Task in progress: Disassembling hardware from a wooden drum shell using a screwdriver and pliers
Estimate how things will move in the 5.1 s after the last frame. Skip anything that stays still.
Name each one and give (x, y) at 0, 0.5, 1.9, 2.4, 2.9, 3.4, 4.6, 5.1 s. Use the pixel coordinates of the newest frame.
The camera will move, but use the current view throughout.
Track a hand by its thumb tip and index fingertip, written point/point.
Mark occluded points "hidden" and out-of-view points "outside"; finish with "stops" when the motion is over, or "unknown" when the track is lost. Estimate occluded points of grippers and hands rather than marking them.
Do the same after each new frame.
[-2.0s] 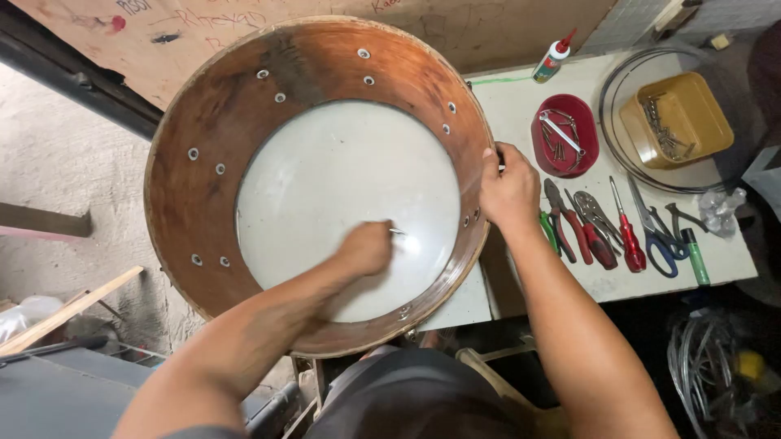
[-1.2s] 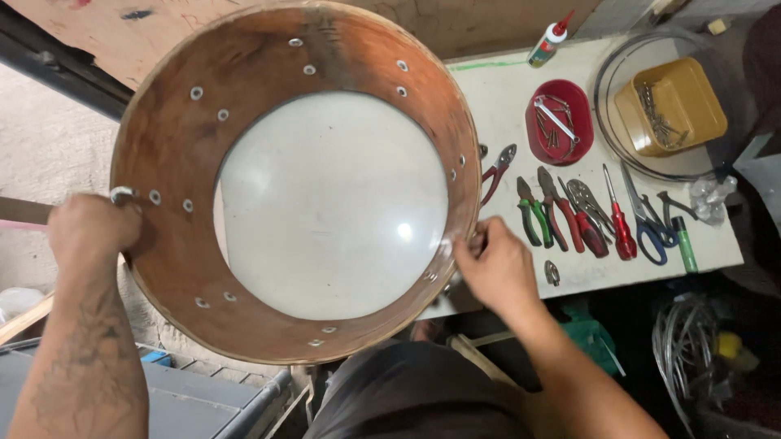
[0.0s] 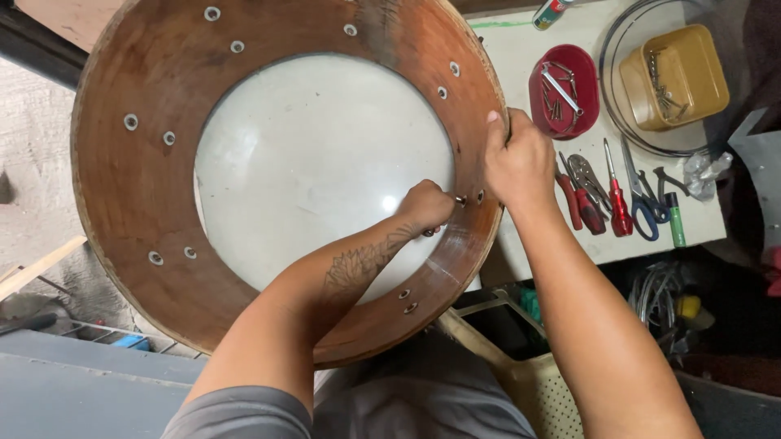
wooden drum shell: (290, 161) (294, 155) (294, 157) (295, 163) (303, 170) (297, 169) (297, 159) (296, 158)
L-shaped metal socket wrench: (449, 205) (455, 207) (457, 203) (406, 182) (82, 243) (69, 143) (451, 222) (449, 229)
left hand: (446, 206)/(448, 224) (463, 198)/(459, 209) (450, 211)/(447, 202) (405, 189)/(402, 189) (118, 242)/(78, 265) (71, 158)/(59, 175) (453, 213)/(448, 230) (461, 216)/(453, 224)
right hand: (498, 116)/(498, 119) (494, 118)/(500, 119) (511, 114)/(500, 120) (508, 115)/(498, 117) (507, 121)/(501, 123) (480, 227)/(486, 218) (504, 120)/(494, 117) (503, 118)/(493, 114)

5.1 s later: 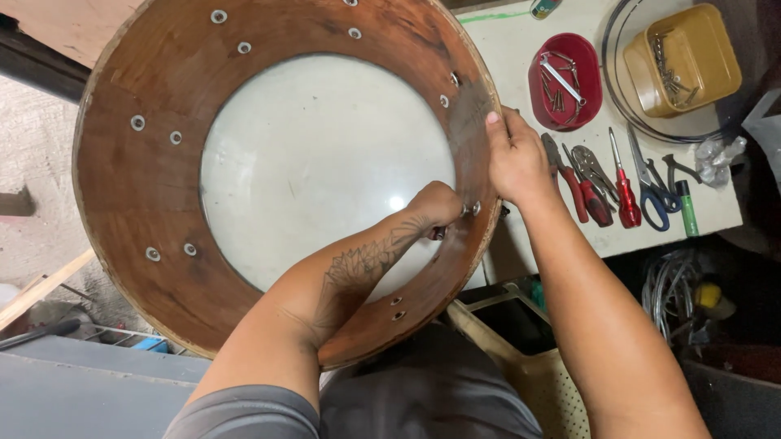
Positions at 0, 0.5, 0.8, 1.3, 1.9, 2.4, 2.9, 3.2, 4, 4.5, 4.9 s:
wooden drum shell: (289, 161) (291, 161) (289, 161) (287, 159) (289, 163) (291, 162) (293, 161) (293, 163) (297, 162) (287, 157) (273, 147)
L-shaped metal socket wrench: (447, 224) (462, 213) (458, 212) (456, 211) (448, 210) (444, 211) (445, 212) (450, 211) (335, 316) (281, 337) (177, 309)
left hand: (458, 211)/(451, 220) (456, 213)/(457, 229) (456, 210)/(449, 225) (455, 215)/(450, 208) (451, 201)/(447, 216) (446, 210)/(438, 229) (439, 213)/(440, 229) (443, 212)/(445, 226) (341, 364)/(320, 324) (258, 377)/(267, 336) (191, 346)/(148, 332)
right hand: (494, 111)/(485, 108) (494, 114)/(484, 112) (497, 115)/(486, 112) (497, 112)/(488, 109) (497, 115)/(488, 111) (497, 114)/(488, 112) (498, 113)/(488, 108) (498, 112)/(489, 108) (496, 118)/(494, 107) (480, 174)/(493, 161) (448, 248)/(471, 265)

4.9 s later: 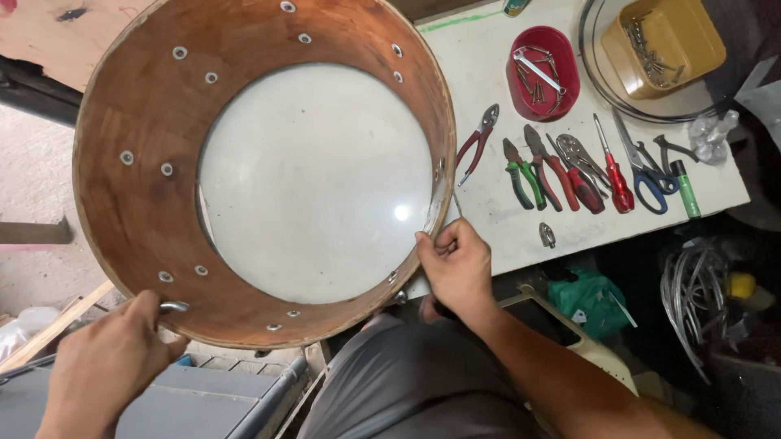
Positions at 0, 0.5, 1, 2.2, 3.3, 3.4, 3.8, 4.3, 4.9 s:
L-shaped metal socket wrench: (172, 306) (197, 244) (426, 194) (440, 178) (358, 146) (347, 146) (305, 252) (391, 271) (473, 276)
left hand: (185, 340)/(146, 327) (213, 251)/(178, 259) (426, 173)/(424, 197) (424, 172)/(430, 193) (361, 143)/(361, 153) (349, 144)/(354, 156) (321, 256)/(315, 251) (416, 278)/(408, 264) (499, 285)/(497, 272)
right hand: (421, 236)/(443, 251) (483, 201)/(490, 221) (465, 96)/(463, 91) (466, 100)/(461, 92) (461, 96)/(462, 84) (485, 98)/(479, 86) (567, 259)/(558, 259) (549, 239)/(549, 230) (571, 243)/(551, 234)

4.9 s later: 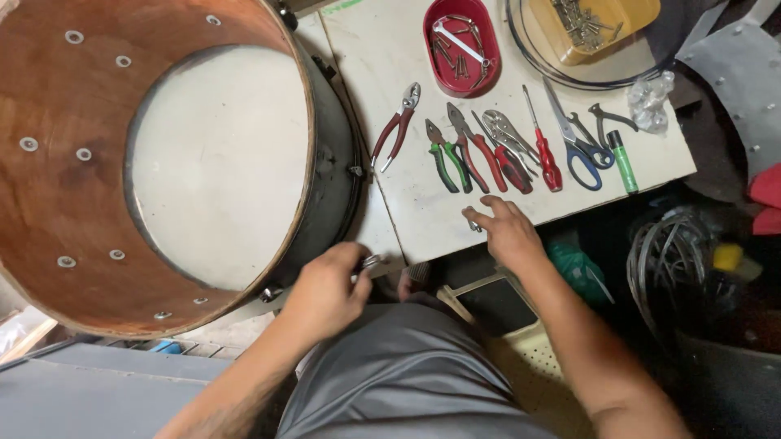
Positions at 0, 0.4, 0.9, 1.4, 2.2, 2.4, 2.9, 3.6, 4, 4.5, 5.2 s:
L-shaped metal socket wrench: (367, 263) (413, 231) (436, 209) (427, 215) (428, 210) (410, 187) (405, 158) (408, 180) stops
chrome drum lug: (475, 223) (469, 219) (489, 203) (546, 298) (523, 208) (540, 192) (540, 206) (529, 210) (548, 207) (561, 196) (365, 163)
red and black handled screwdriver: (509, 165) (509, 165) (509, 165) (509, 165) (509, 165) (509, 165) (509, 165) (509, 165) (502, 152) (531, 113) (234, 151)
left hand: (369, 274)/(370, 260) (403, 243)/(404, 235) (428, 213)/(427, 209) (574, 184)/(576, 172) (423, 228)/(420, 212) (402, 202)/(403, 195) (420, 181)/(409, 175) (446, 203)/(448, 197) (525, 185)/(528, 174) (537, 132)/(562, 105) (193, 137)/(177, 131)
right hand: (488, 224)/(468, 215) (472, 225)/(467, 213) (489, 207)/(494, 195) (539, 301)/(546, 291) (525, 209)/(531, 201) (543, 187)/(548, 184) (545, 205)/(549, 202) (530, 209)/(534, 204) (551, 208)/(553, 200) (571, 206)/(575, 190) (381, 167)/(385, 148)

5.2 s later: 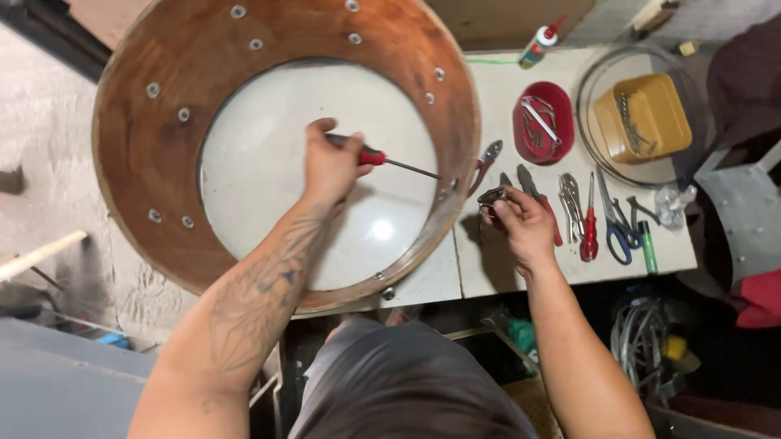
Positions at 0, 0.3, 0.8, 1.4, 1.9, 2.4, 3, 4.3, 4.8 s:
chrome drum lug: (492, 196) (489, 190) (490, 188) (480, 186) (479, 183) (501, 211) (584, 260) (596, 335) (698, 290)
red and black handled screwdriver: (366, 155) (386, 155) (389, 158) (383, 160) (381, 160) (350, 105) (510, 233) (484, 241) (484, 241)
small white bottle with red nozzle: (538, 46) (538, 46) (538, 46) (538, 46) (538, 46) (538, 46) (538, 46) (537, 46) (680, 154)
left hand: (360, 133)/(333, 124) (372, 136)/(350, 124) (374, 136)/(354, 133) (372, 136)/(346, 135) (372, 134)/(348, 136) (333, 89)/(301, 66) (516, 267)/(523, 266) (545, 55)/(534, 35) (680, 166)/(688, 148)
right hand: (499, 204)/(503, 189) (496, 198)/(500, 185) (493, 196)/(498, 183) (481, 192)/(490, 173) (478, 193)/(487, 172) (505, 216)/(515, 203) (588, 265)/(593, 259) (601, 338)/(599, 332) (699, 302)/(714, 292)

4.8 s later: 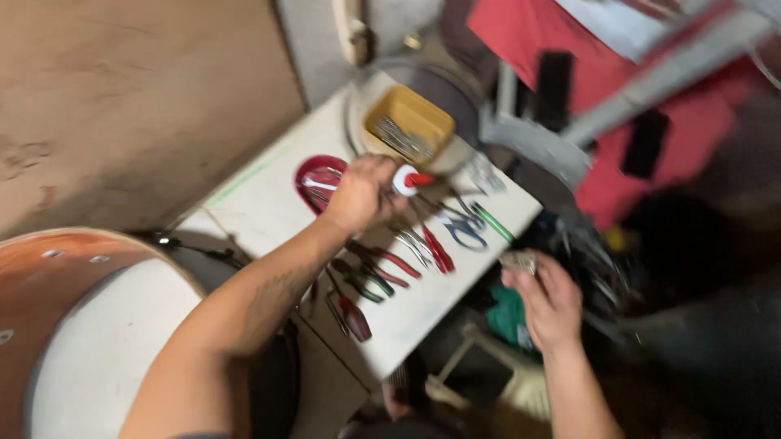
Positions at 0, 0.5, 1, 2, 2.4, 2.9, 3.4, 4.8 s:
chrome drum lug: (519, 261) (553, 323) (560, 345) (553, 334) (560, 334) (588, 340) (609, 336) (380, 324)
red and black handled screwdriver: (351, 315) (351, 315) (351, 315) (351, 315) (351, 315) (351, 315) (351, 315) (198, 293)
small white bottle with red nozzle: (400, 180) (494, 302) (505, 322) (504, 315) (495, 293) (316, 152) (266, 163) (169, 281)
left hand: (407, 192)/(401, 174) (480, 306)/(507, 285) (492, 319)/(519, 309) (497, 305)/(517, 299) (491, 310)/(514, 274) (327, 161)/(318, 142) (277, 163)/(266, 164) (130, 290)/(113, 258)
right hand: (525, 273)/(532, 252) (556, 338)/(570, 315) (561, 359)/(574, 336) (555, 349)/(567, 327) (560, 348)/(572, 326) (589, 354)/(593, 334) (589, 347)/(599, 336) (386, 336)/(385, 313)

